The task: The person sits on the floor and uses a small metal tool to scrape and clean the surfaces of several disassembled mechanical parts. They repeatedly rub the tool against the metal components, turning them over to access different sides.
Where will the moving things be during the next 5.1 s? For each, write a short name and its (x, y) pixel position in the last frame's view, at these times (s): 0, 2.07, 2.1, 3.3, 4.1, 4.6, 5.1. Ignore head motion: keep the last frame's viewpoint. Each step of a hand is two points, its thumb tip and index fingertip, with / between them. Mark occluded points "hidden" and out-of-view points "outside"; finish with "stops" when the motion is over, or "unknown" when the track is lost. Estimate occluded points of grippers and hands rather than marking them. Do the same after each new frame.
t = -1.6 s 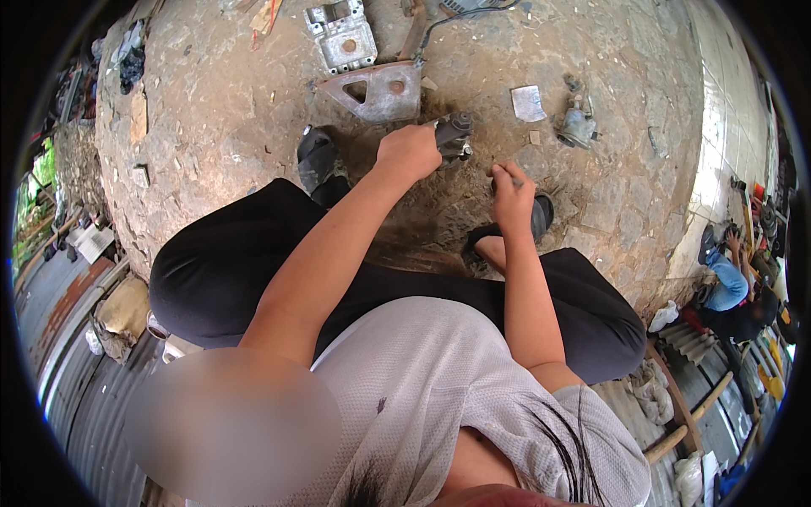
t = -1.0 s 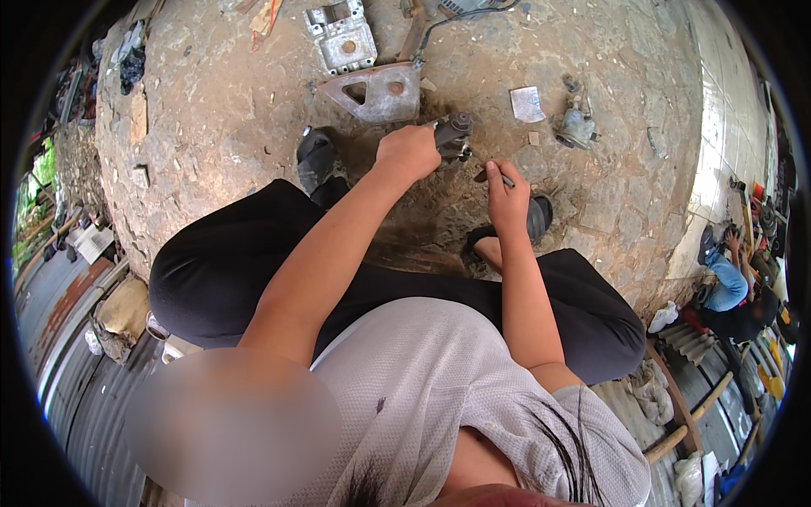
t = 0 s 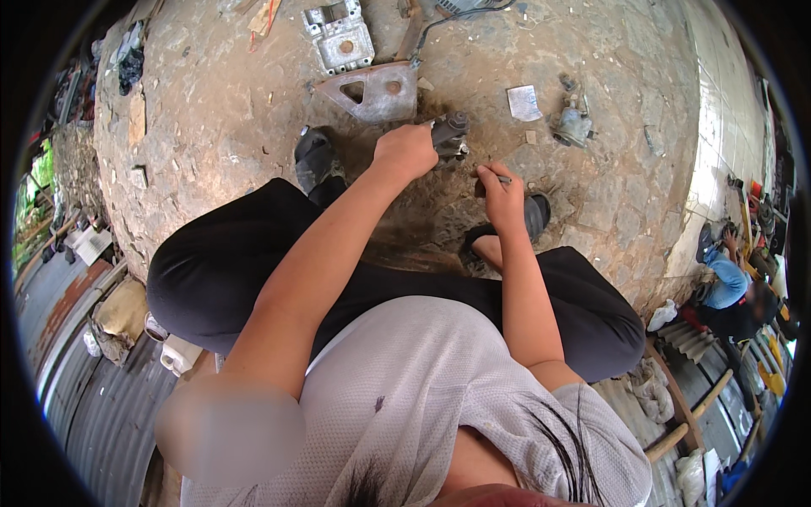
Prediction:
thin metal scraping tool: (493, 177) (471, 172) (465, 177) (490, 156) (500, 155) (494, 161) (491, 160)
right hand: (482, 166)/(478, 171) (460, 173)/(467, 168) (459, 174)/(465, 169) (490, 157)/(491, 150) (497, 153)/(497, 148) (493, 155)/(490, 153) (488, 159)/(488, 152)

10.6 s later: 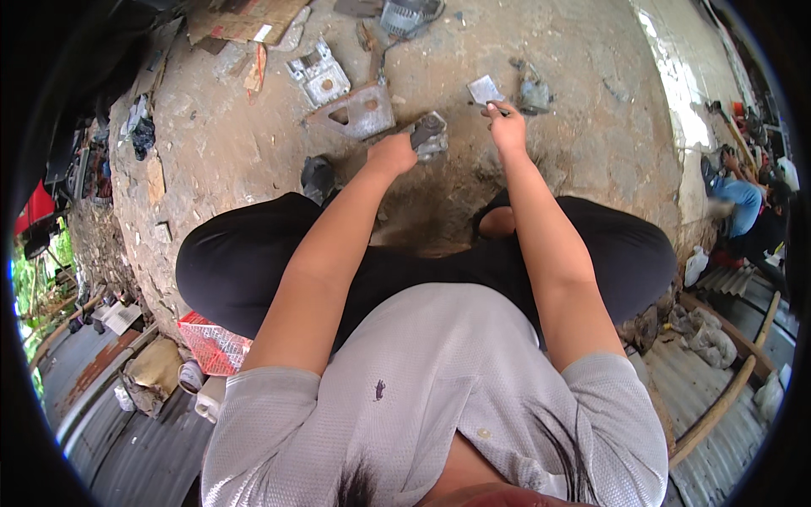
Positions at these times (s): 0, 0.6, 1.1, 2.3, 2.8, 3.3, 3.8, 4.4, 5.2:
thin metal scraping tool: (490, 108) (531, 11) (449, 63) (448, 87) (448, 107) (456, 118) (457, 120) (450, 127) (462, 137)
left hand: (408, 153)/(406, 146) (417, 134)/(415, 120) (412, 109)/(401, 113) (381, 118)/(380, 114) (409, 116)/(412, 109) (406, 129)/(412, 119) (389, 126)/(390, 120) (389, 138)/(387, 131) (397, 160)/(395, 147)
right hand: (484, 105)/(485, 107) (527, 27)/(526, 14) (441, 51)/(448, 56) (437, 80)/(439, 85) (436, 103)/(448, 99) (443, 118)/(452, 112) (448, 116)/(447, 116) (442, 127)/(441, 125) (455, 134)/(450, 133)

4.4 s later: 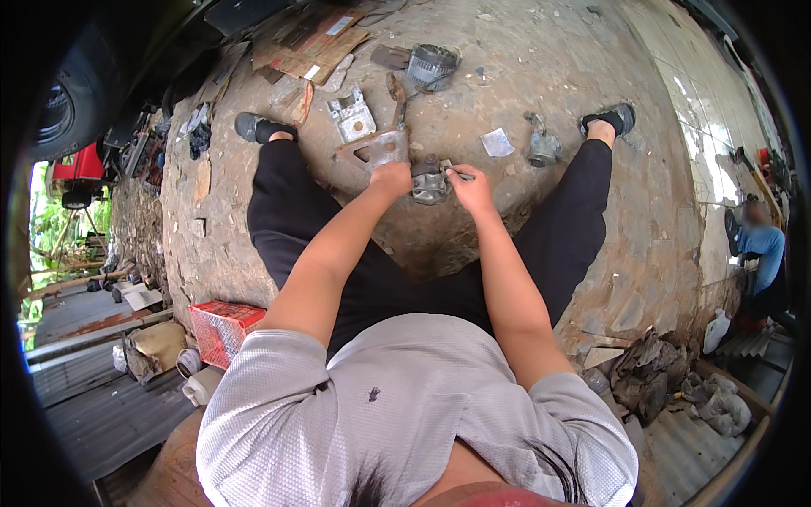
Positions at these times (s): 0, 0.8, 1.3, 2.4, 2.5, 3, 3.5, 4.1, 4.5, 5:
thin metal scraping tool: (456, 171) (466, 180) (475, 168) (463, 175) (458, 178) (481, 175) stops
left hand: (403, 178)/(404, 172) (406, 197)/(407, 186) (406, 201)/(407, 186) (406, 189)/(408, 181) (407, 188)/(409, 181) (407, 188)/(410, 183) (407, 188)/(409, 182) (406, 188)/(409, 178) (408, 186)/(409, 181) (413, 191)/(410, 184)
right hand: (447, 170)/(449, 169) (458, 177)/(456, 177) (468, 162)/(464, 165) (448, 177)/(450, 174) (448, 179)/(452, 175) (476, 168)/(474, 167) (477, 163)/(475, 163) (480, 162)/(476, 165) (472, 167)/(472, 167) (487, 158)/(482, 161)

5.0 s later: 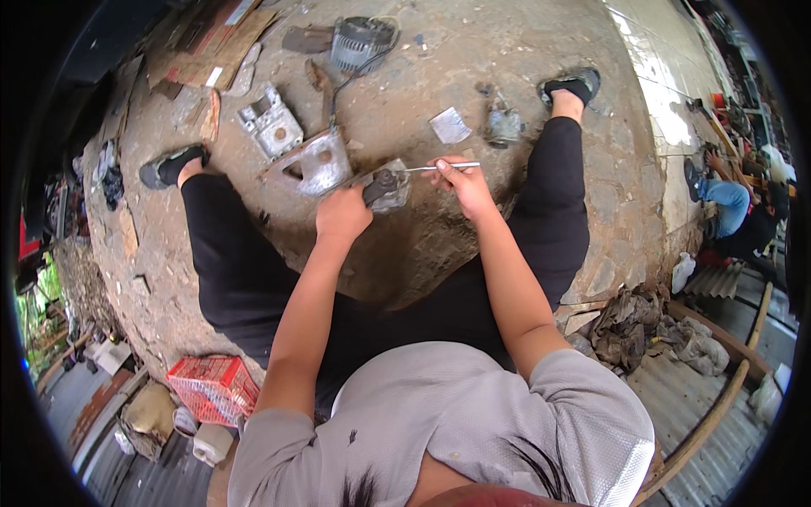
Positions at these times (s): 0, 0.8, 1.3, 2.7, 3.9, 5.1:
right hand: (446, 155)/(439, 158) (437, 160)/(431, 162) (437, 158)/(432, 159) (429, 164)/(434, 166) (431, 171)/(432, 170) (433, 172)/(433, 170)

